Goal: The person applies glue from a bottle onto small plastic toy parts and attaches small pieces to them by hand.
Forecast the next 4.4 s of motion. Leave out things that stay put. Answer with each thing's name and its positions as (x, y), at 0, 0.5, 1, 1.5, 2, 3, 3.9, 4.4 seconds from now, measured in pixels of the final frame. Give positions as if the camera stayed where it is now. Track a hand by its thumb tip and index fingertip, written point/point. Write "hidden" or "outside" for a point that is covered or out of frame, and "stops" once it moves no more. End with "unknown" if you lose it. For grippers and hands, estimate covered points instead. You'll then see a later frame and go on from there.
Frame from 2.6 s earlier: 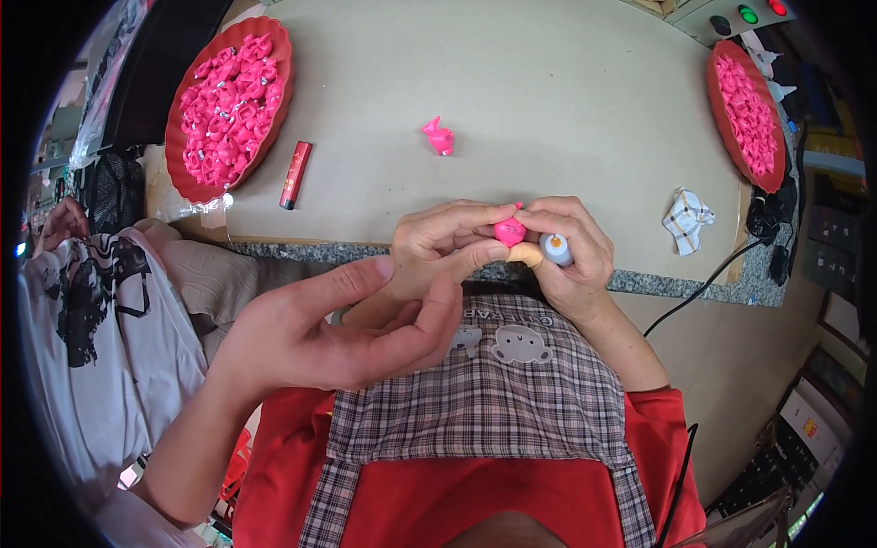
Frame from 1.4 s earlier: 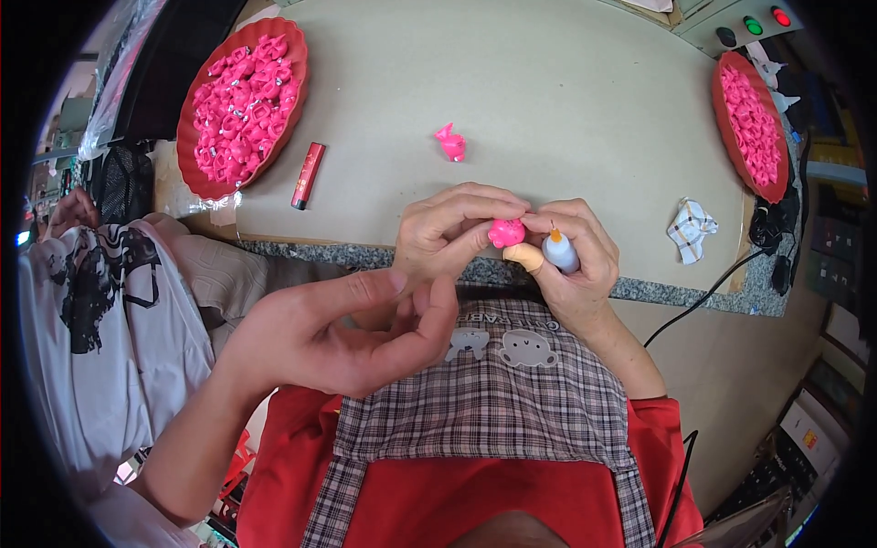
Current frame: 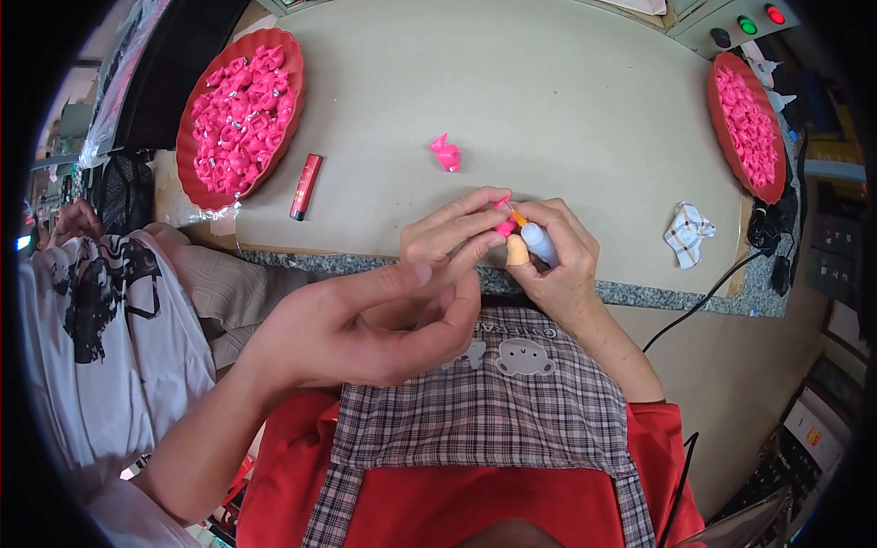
glue bottle with orange nozzle: (537, 241) (535, 241) (537, 233) (541, 226) (535, 224) (534, 231) (561, 221) (553, 217)
pink plastic toy part: (506, 221) (504, 220) (502, 221) (514, 222) (509, 216) (507, 214) (489, 213) (421, 198)
left hand: (410, 273)/(447, 274) (385, 268)/(423, 268) (379, 227)/(415, 225) (393, 205)/(422, 196) (406, 219)/(431, 212) (448, 283)/(465, 270) (453, 226)/(485, 226) (388, 192)/(407, 180)
right hand: (513, 238)/(520, 206) (511, 242)/(520, 210) (517, 231)/(521, 204) (525, 229)/(529, 201) (519, 227)/(524, 201) (513, 232)/(521, 203) (529, 215)/(530, 196) (521, 214)/(521, 199)

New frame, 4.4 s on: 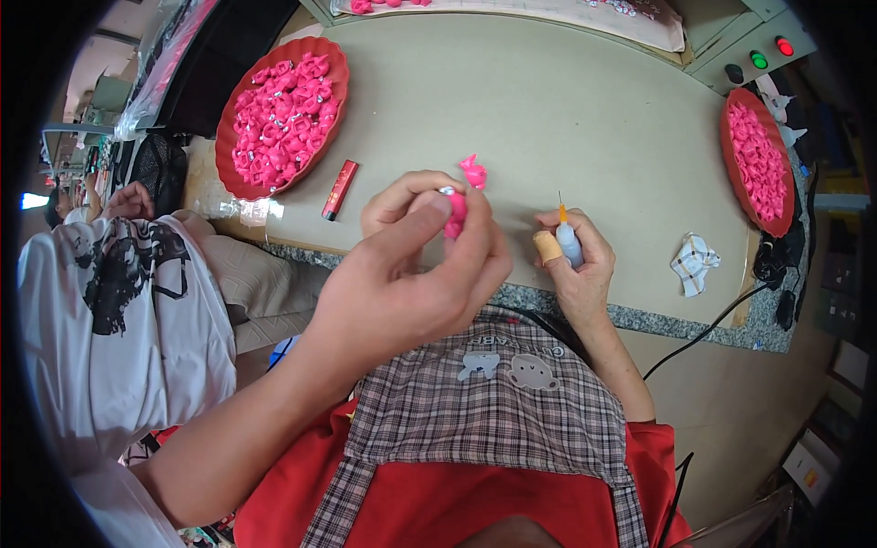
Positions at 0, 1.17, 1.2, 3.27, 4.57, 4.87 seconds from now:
glue bottle with orange nozzle: (569, 241) (561, 259) (559, 260) (558, 277) (551, 270) (552, 269)
pink plastic toy part: (474, 173) (516, 245) (515, 245) (526, 259) stops
left hand: (426, 203)/(443, 194) (513, 247)/(528, 227) (514, 248)/(529, 229) (521, 277)/(528, 245) (522, 272)/(527, 239) (521, 270)/(527, 238)
right hand: (540, 236)/(540, 222) (528, 259)/(537, 227) (526, 261)/(535, 228) (528, 278)/(541, 243) (526, 275)/(537, 244) (526, 271)/(536, 242)

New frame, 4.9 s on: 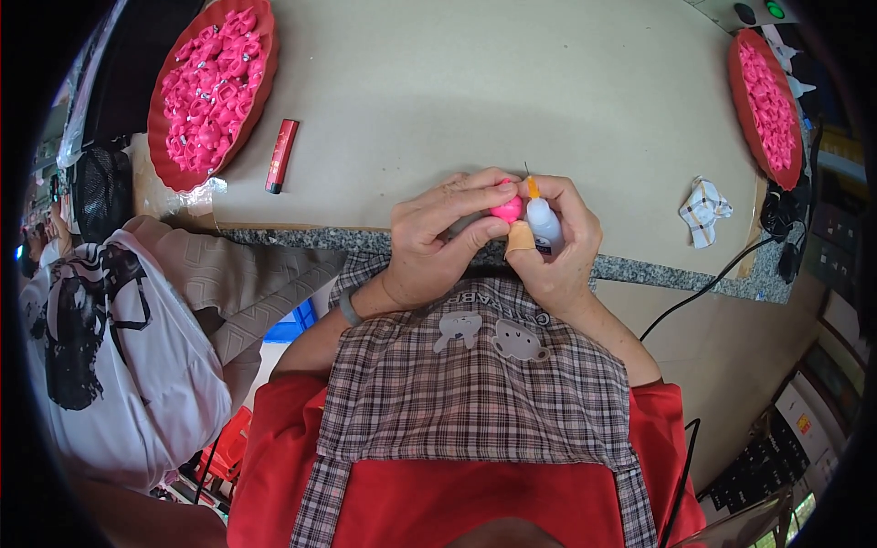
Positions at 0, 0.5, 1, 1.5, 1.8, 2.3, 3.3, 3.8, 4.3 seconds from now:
right hand: (511, 224)/(522, 189) (511, 230)/(523, 189) (510, 226)/(523, 191) (510, 225)/(523, 191) (510, 225)/(524, 193) (512, 224)/(523, 193) (505, 215)/(518, 189) (525, 213)/(531, 193) (521, 209)/(530, 191)

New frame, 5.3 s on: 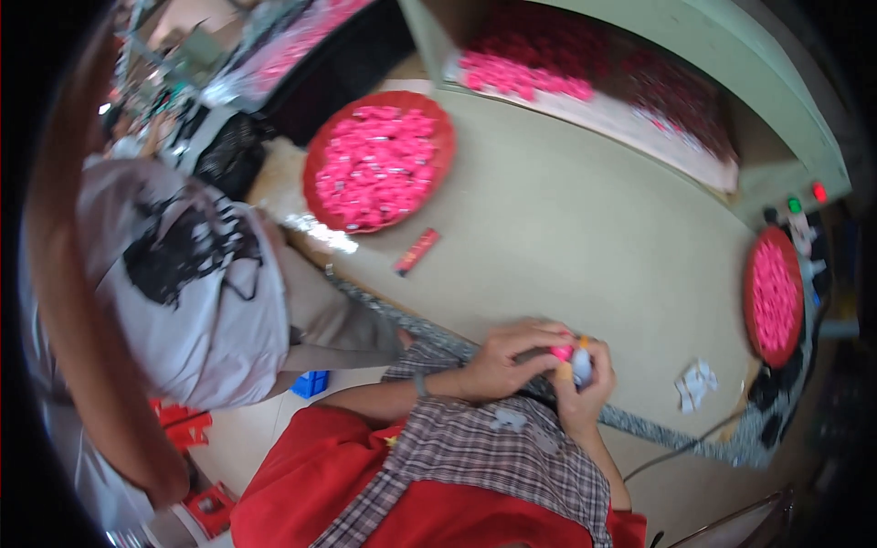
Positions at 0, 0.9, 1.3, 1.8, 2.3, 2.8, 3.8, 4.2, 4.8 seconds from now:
glue bottle with orange nozzle: (582, 366) (578, 371) (577, 376) (576, 373) (576, 373) (578, 370) (604, 347) (600, 345) (597, 347)
pink plastic toy part: (562, 351) (559, 352) (558, 357) (557, 355) (556, 355) (558, 352) (507, 298) (495, 286) (512, 289)
right hand: (559, 361)/(570, 351) (556, 369)/(571, 351) (556, 372)/(571, 357) (557, 369)/(570, 357) (556, 369)/(570, 356) (556, 369)/(571, 355) (579, 338)/(585, 319) stops

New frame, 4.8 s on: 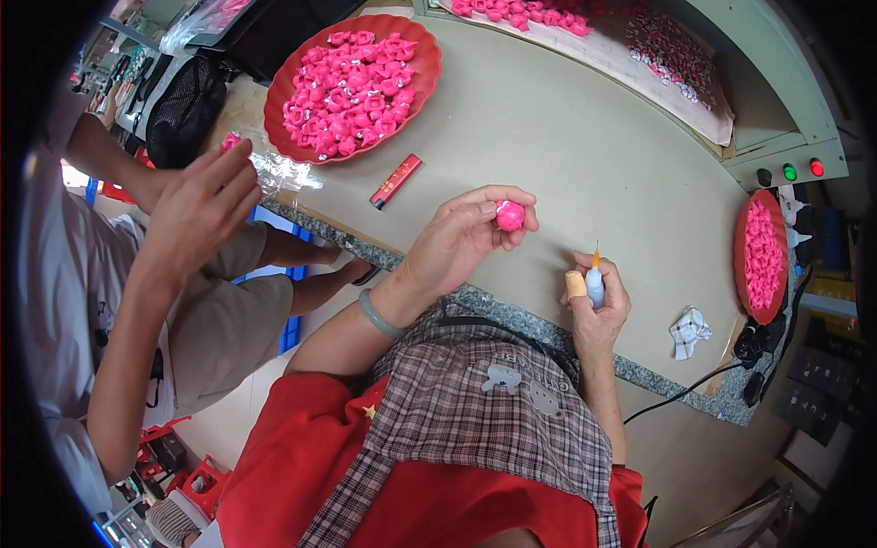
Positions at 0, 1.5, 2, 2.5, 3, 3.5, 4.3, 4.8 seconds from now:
pink plastic toy part: (510, 215) (557, 270) (558, 269) (551, 245) (555, 267) (533, 227) (507, 209) (502, 194)
left hand: (493, 205)/(527, 202) (535, 275)/(565, 257) (532, 277)/(561, 260) (535, 248)/(551, 227) (543, 274)/(545, 253) (528, 239)/(532, 211) (485, 206)/(516, 200) (493, 205)/(505, 183)

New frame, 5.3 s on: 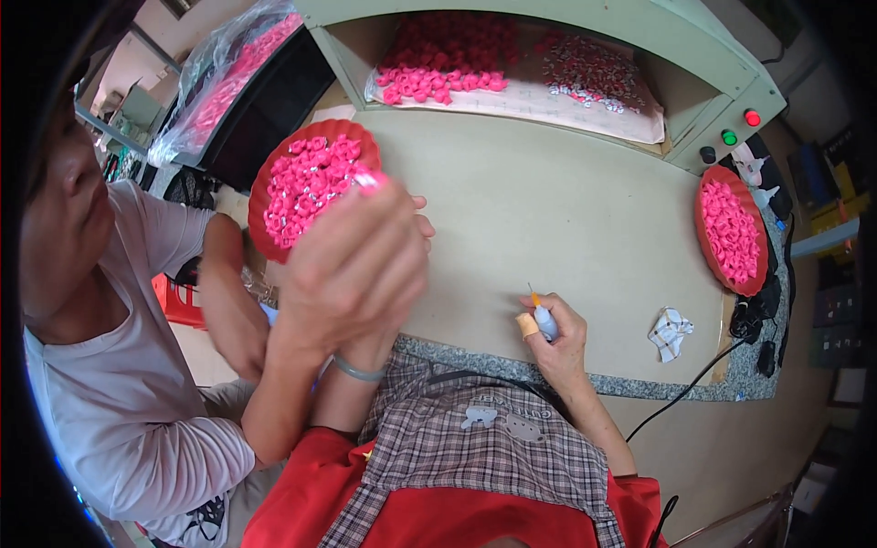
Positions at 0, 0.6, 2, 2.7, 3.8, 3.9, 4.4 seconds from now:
glue bottle with orange nozzle: (545, 321) (545, 322) (571, 314) (575, 315) (596, 322) (593, 323) (589, 321)
pink plastic toy part: hidden hidden (525, 249) (512, 282) (518, 303) stops
left hand: (418, 243)/(427, 208) (497, 122)/(500, 106) (511, 238)/(533, 228) (497, 273)/(515, 264) (508, 305)/(522, 286) stops
right hand: (526, 316)/(528, 303) (525, 317)/(528, 302) (567, 311)/(578, 284) (582, 303)/(580, 282) (608, 321)/(617, 291) (602, 322)/(613, 293) (598, 320)/(608, 292)

